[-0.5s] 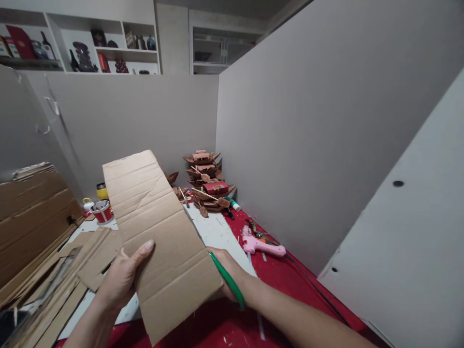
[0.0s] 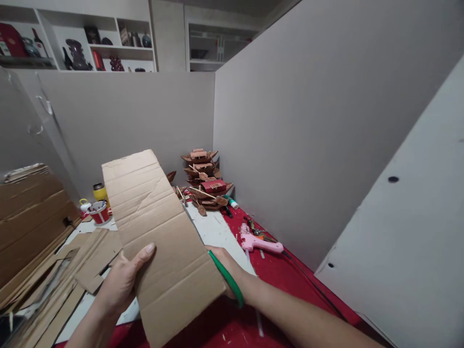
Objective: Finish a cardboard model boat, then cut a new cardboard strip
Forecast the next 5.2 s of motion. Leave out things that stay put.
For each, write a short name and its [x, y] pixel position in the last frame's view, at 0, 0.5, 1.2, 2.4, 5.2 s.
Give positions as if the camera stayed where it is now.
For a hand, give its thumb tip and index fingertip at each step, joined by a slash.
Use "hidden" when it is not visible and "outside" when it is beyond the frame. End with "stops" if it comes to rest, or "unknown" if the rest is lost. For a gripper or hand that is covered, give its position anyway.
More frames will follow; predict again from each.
creased brown cardboard strip: [160, 234] [154, 236] [154, 237] [176, 243] [183, 270]
green and orange handled scissors: [210, 253] [209, 254] [209, 253] [215, 242] hidden
left hand: [151, 244]/[147, 226] [145, 241]/[146, 228] [150, 242]/[145, 227] [168, 251]/[157, 237] [173, 264]/[170, 265]
right hand: [195, 269]/[192, 267] [195, 260]/[188, 268] [196, 261]/[190, 270] [200, 254]/[193, 259] unknown

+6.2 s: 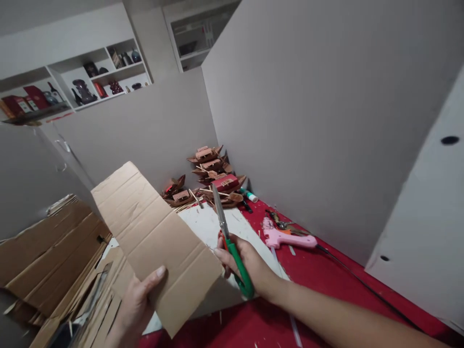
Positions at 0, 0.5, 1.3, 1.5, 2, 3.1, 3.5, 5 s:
creased brown cardboard strip: [152, 238] [126, 236] [128, 237] [131, 239] [135, 241] [137, 246] [142, 244] [149, 252]
green and orange handled scissors: [228, 240] [213, 265] [215, 275] [215, 274] [216, 274] [216, 272] [218, 272] [220, 271]
left hand: [164, 268]/[160, 248] [133, 264]/[130, 245] [138, 262]/[137, 245] [140, 262]/[139, 245] [142, 261]/[140, 243] [145, 264]/[146, 247] [147, 267]/[149, 248] [147, 261]/[148, 249]
right hand: [213, 250]/[220, 252] [216, 286]/[215, 285] [214, 295]/[225, 294] [214, 293]/[228, 295] [212, 289]/[224, 297] [208, 283]/[226, 292] [209, 282]/[227, 292] [213, 283]/[220, 288]

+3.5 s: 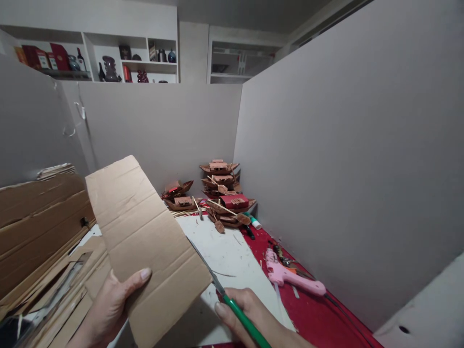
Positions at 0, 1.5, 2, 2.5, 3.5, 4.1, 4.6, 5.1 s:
creased brown cardboard strip: [143, 240] [148, 251] [150, 247] [157, 251] [162, 254] [168, 258] [171, 260] [174, 265]
left hand: [147, 269]/[146, 245] [148, 262]/[144, 246] [152, 266]/[146, 248] [158, 270]/[150, 251] [162, 275]/[154, 256] [165, 276]/[158, 260] [167, 283]/[157, 258] [171, 292]/[159, 261]
right hand: [216, 307]/[231, 323] [216, 307]/[221, 315] [214, 313]/[213, 318] [215, 311]/[212, 314] [211, 319]/[208, 312] [213, 315]/[203, 304] [215, 294]/[204, 306] [216, 302]/[211, 315]

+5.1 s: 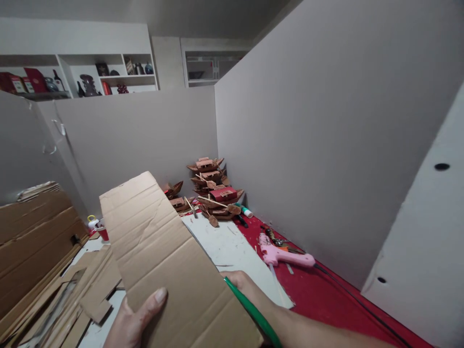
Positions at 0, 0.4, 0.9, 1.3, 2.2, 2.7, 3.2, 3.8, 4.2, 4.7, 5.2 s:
creased brown cardboard strip: [167, 263] [163, 264] [167, 262] [145, 254] [146, 254] [142, 256] [154, 261] [162, 265] [170, 268] [160, 284] [165, 280]
green and orange handled scissors: [225, 279] [216, 272] [216, 266] [221, 250] [220, 260] [221, 264] [215, 270] [218, 279] [222, 276] [217, 289] [223, 284]
left hand: [163, 287]/[152, 263] [152, 286]/[153, 273] [153, 282]/[154, 273] [132, 279]/[132, 261] [143, 261]/[142, 256] [127, 259]/[129, 253] [138, 266]/[144, 254] [145, 269]/[146, 254] [151, 271]/[152, 254] [135, 266]/[145, 258] [139, 271]/[143, 247]
right hand: [208, 290]/[206, 305] [205, 295]/[211, 302] [206, 280]/[221, 296] [219, 244]/[221, 273] [212, 291]/[214, 286] [210, 280]/[222, 299] [210, 284]/[211, 293] [208, 293]/[197, 303] [208, 291]/[196, 299] [206, 300]/[196, 312] [208, 313]/[196, 305]

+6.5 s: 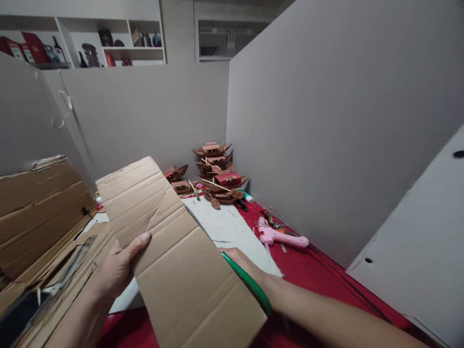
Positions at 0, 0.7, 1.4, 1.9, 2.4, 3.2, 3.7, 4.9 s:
creased brown cardboard strip: [167, 240] [175, 242] [177, 244] [181, 249] [179, 252] [188, 259] [193, 261] [201, 265]
green and orange handled scissors: [223, 254] [224, 253] [224, 253] [224, 250] [221, 249] [224, 245] [225, 239] hidden
left hand: [150, 234]/[146, 216] [155, 239]/[153, 222] [155, 237]/[152, 219] [158, 241]/[155, 221] [160, 238]/[159, 225] [172, 249]/[168, 232] [177, 253]/[173, 241] [189, 266]/[184, 247]
right hand: [210, 285]/[202, 279] [209, 284]/[201, 280] [209, 278]/[204, 279] [209, 274]/[203, 270] [208, 274]/[204, 275] [212, 261]/[204, 265] [213, 258]/[209, 262] unknown

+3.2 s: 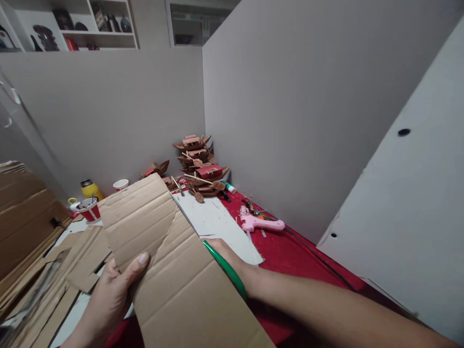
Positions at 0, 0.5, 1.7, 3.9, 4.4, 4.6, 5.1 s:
creased brown cardboard strip: [170, 263] [174, 264] [183, 267] [69, 216] [111, 215] [111, 208] [149, 173]
green and orange handled scissors: [204, 243] [205, 236] hidden [221, 202] [224, 201] [232, 195] [229, 208]
left hand: [149, 256]/[148, 237] [156, 259]/[154, 245] [169, 272]/[166, 250] [91, 229]/[92, 234] [89, 215]/[86, 214] [94, 210]/[92, 211] [132, 162]/[120, 154]

